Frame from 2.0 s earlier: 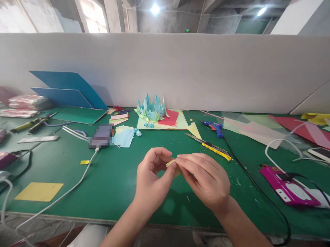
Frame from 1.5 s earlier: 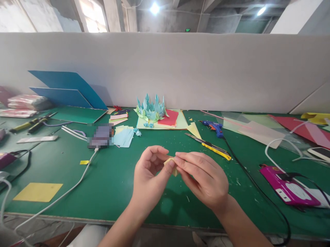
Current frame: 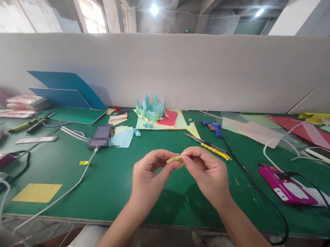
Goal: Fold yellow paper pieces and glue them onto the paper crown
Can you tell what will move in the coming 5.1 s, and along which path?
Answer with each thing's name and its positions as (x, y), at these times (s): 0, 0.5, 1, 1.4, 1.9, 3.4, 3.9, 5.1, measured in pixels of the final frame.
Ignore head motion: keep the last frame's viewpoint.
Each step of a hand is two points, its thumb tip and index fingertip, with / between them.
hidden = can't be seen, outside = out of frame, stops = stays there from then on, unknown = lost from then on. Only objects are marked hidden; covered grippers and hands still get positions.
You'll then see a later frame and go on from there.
small yellow origami flower: (175, 161) (179, 165) (180, 169) (179, 169) (179, 167) (181, 167) (186, 167) (175, 163)
left hand: (178, 162)/(174, 159) (177, 159)/(173, 158) (177, 162)/(179, 164) (174, 163)/(177, 166) (175, 161)/(176, 166) (180, 164)/(172, 169) (180, 166)/(179, 166) (179, 158)/(173, 163)
right hand: (183, 157)/(183, 161) (183, 159)/(179, 160) (181, 166)/(179, 161) (180, 165)/(181, 163) (178, 164)/(185, 166) (184, 160)/(182, 167) (188, 160)/(187, 168) (173, 162)/(175, 163)

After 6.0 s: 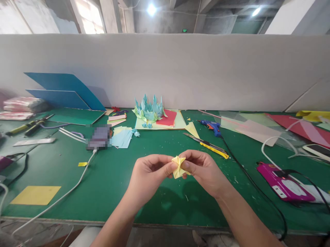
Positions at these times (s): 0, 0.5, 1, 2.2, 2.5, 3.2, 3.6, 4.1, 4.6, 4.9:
small yellow origami flower: (179, 167) (175, 164) (176, 169) (168, 158) (166, 155) (170, 158) (174, 161) (175, 163) (168, 153) (168, 152)
left hand: (183, 164)/(177, 165) (172, 163)/(173, 166) (179, 169)/(171, 170) (172, 157)/(167, 160) (171, 155)/(165, 157) (174, 156)/(168, 158) (176, 161)/(170, 162) (167, 166)/(175, 165) (161, 157)/(166, 157) (161, 157)/(165, 158)
right hand: (182, 163)/(180, 163) (171, 170)/(178, 164) (175, 166)/(181, 169) (176, 162)/(171, 166) (168, 164)/(167, 164) (175, 156)/(173, 159) (173, 160)/(177, 163) (172, 161)/(178, 164) (169, 161)/(171, 161) (174, 160)/(171, 162)

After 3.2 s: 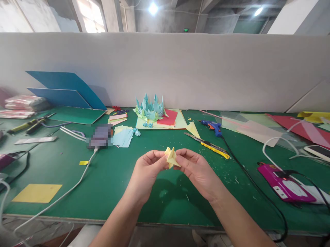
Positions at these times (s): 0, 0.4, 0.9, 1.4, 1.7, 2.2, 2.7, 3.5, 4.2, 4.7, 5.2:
small yellow origami flower: (171, 157) (175, 161) (176, 162) (169, 153) (169, 151) (172, 153) (171, 153) (171, 156) (174, 153) (174, 154) (173, 158)
left hand: (175, 155)/(169, 158) (177, 160)/(171, 162) (168, 165)/(176, 165) (162, 156)/(167, 156) (162, 157)/(166, 157) (164, 157)/(168, 159) (166, 158)/(166, 159) (164, 160)/(169, 164) (167, 157)/(175, 154) (171, 160)/(172, 157) (175, 155)/(172, 153)
right hand: (176, 156)/(174, 158) (174, 160)/(178, 163) (173, 160)/(179, 163) (170, 160)/(172, 161) (175, 159)/(172, 161) (179, 160)/(174, 164) (177, 160)/(173, 158) (176, 159)/(170, 167) (182, 157)/(176, 159) (179, 158)/(174, 160) (178, 160)/(174, 166)

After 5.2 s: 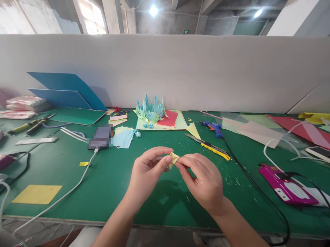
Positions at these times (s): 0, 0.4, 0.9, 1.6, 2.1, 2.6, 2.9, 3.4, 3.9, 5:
small yellow origami flower: (173, 159) (172, 160) (168, 156) (170, 160) (174, 162) (170, 166) (173, 159) (174, 161) (177, 164) (176, 158)
left hand: (176, 156)/(173, 154) (175, 155)/(175, 155) (170, 155)/(169, 154) (171, 154)/(167, 153) (182, 167)/(179, 161) (172, 155)/(170, 164) (182, 161)/(178, 157) (176, 159)/(181, 163) (180, 161)/(175, 161) (181, 160)/(179, 153)
right hand: (178, 162)/(175, 167) (177, 163)/(174, 169) (172, 162)/(169, 165) (173, 162)/(172, 169) (180, 160)/(179, 167) (174, 164)/(174, 172) (178, 161)/(178, 166) (180, 162)/(178, 169) (180, 163)/(179, 172) (183, 161)/(181, 165)

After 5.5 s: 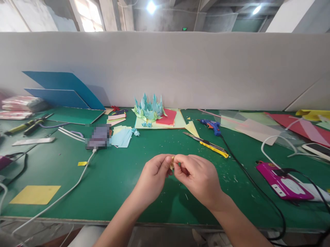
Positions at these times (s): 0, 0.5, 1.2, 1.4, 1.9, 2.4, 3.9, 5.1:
small yellow origami flower: (172, 162) (169, 161) (161, 147) (157, 135) (146, 133) stops
creased pale yellow paper sheet: (191, 128) (191, 128) (191, 128) (191, 128) (191, 128) (188, 125) (167, 162) (174, 162)
left hand: (174, 156)/(181, 166) (172, 154)/(175, 166) (153, 146)/(156, 142) (147, 143)/(149, 141) (147, 144)/(149, 145) (158, 147)/(159, 150) (167, 152)/(160, 147) (175, 156)/(172, 162)
right hand: (177, 160)/(177, 170) (173, 161)/(172, 163) (162, 149)/(159, 143) (156, 137)/(155, 132) (160, 128)/(161, 120) (185, 125)/(187, 126) (182, 167)/(167, 167) (178, 158)/(182, 158)

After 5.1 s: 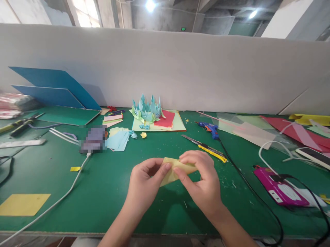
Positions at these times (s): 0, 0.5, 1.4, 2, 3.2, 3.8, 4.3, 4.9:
creased pale yellow paper sheet: (174, 169) (175, 167) (179, 167) (178, 168) (177, 168) (180, 169) (181, 168) (186, 158)
left hand: (175, 164)/(171, 169) (171, 160)/(171, 168) (171, 160)/(166, 170) (171, 159)/(165, 169) (156, 163)/(160, 166) (158, 165)/(159, 166) (168, 165)/(161, 167) (176, 172)/(171, 172)
right hand: (178, 165)/(182, 165) (173, 165)/(169, 160) (170, 167)/(167, 163) (170, 167)/(166, 164) (189, 155)/(189, 175) (167, 170)/(165, 174) (170, 170)/(169, 173) (180, 160)/(183, 169)

